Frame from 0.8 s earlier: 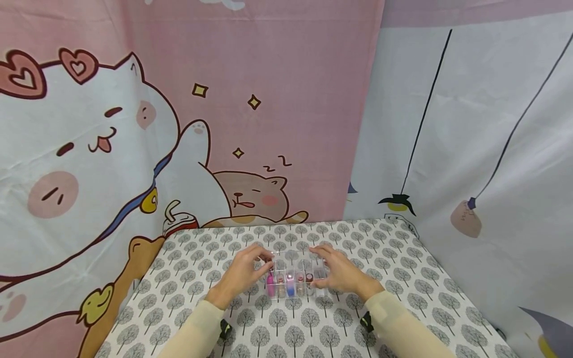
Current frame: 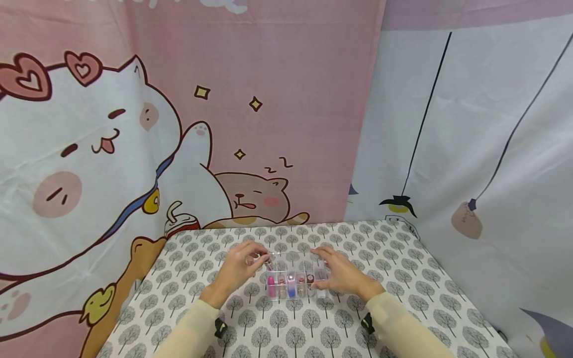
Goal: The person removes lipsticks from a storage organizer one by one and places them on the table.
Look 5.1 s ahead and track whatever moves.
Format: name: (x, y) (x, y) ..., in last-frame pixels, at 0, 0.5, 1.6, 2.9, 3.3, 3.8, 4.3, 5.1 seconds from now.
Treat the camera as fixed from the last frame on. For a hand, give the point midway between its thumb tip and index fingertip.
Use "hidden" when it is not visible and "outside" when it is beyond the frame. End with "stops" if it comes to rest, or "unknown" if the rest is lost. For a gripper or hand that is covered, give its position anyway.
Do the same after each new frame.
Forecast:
dark red lipstick with clear cap: (269, 264) (260, 262) (241, 270) (233, 270) (232, 268) stops
left hand: (273, 256) (266, 255) (247, 265) (240, 265) (239, 263) (239, 262) (239, 261) (239, 256)

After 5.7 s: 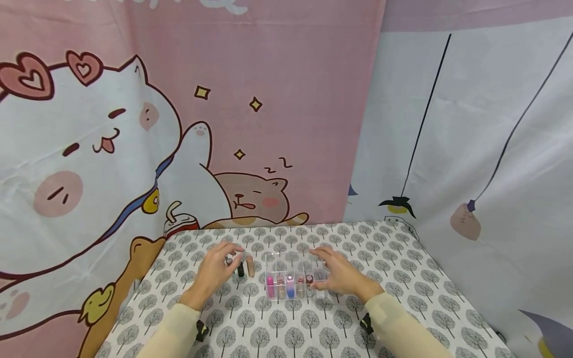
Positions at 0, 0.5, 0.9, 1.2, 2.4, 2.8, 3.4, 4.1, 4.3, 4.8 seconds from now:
left hand: (248, 255) (258, 259) (266, 264) (271, 272) (279, 281) stops

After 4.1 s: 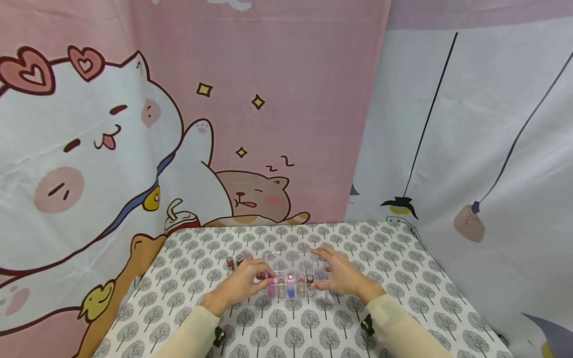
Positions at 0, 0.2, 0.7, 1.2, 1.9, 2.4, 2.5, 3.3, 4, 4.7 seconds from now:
hot pink lipstick: (271, 287) (271, 288) (271, 285) (271, 281) (268, 273) (264, 270) (263, 269) (248, 272) (236, 275) (228, 276)
left hand: (280, 280) (280, 280) (279, 278) (277, 273) (273, 267) (269, 264) (267, 264) (254, 266) (241, 269) (234, 268)

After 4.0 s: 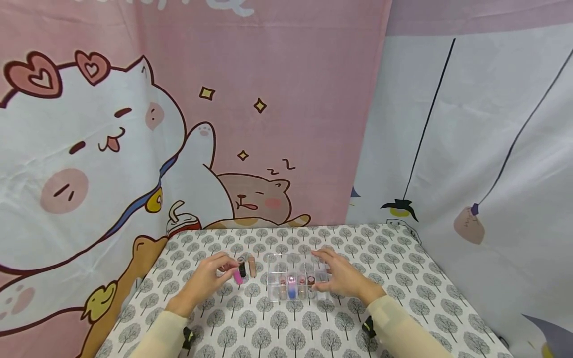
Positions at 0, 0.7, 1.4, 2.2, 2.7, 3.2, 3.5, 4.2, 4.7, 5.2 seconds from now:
hot pink lipstick: (237, 276) (230, 277) (225, 272) (224, 269) stops
left hand: (243, 270) (235, 270) (230, 266) (229, 263) (229, 261) (230, 258) (232, 257) (240, 258) (249, 260) (260, 267)

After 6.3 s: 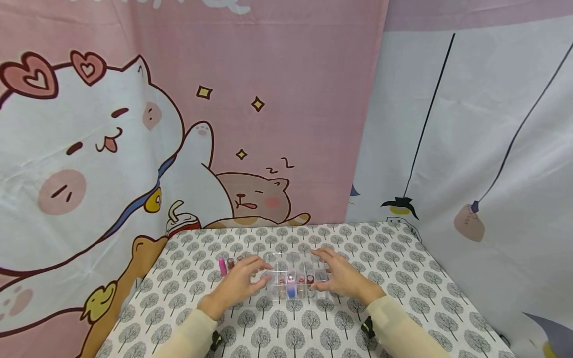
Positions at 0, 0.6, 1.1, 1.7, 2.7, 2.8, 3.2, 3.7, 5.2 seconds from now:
pale pink lipstick with clear cap: (282, 286) (282, 286) (282, 287) (282, 285) (280, 279) (279, 277) (276, 273) (267, 270) (250, 271)
left hand: (277, 275) (287, 278) (289, 280) (289, 281) (286, 274) (285, 272) (281, 269) (272, 264) (256, 265)

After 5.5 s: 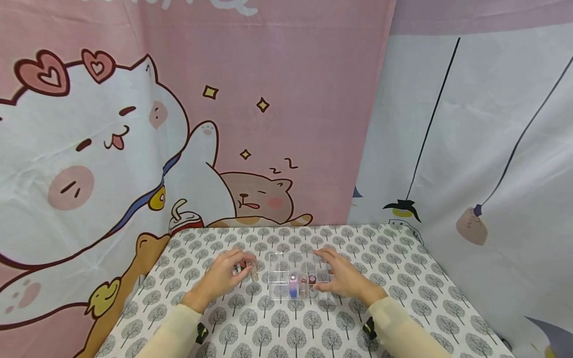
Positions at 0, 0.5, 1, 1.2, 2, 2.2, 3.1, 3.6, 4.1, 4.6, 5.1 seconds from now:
left hand: (259, 265) (258, 268) (257, 271) (258, 271) (259, 269) (260, 267) (271, 264) (280, 268) (289, 272) (298, 277) (300, 280)

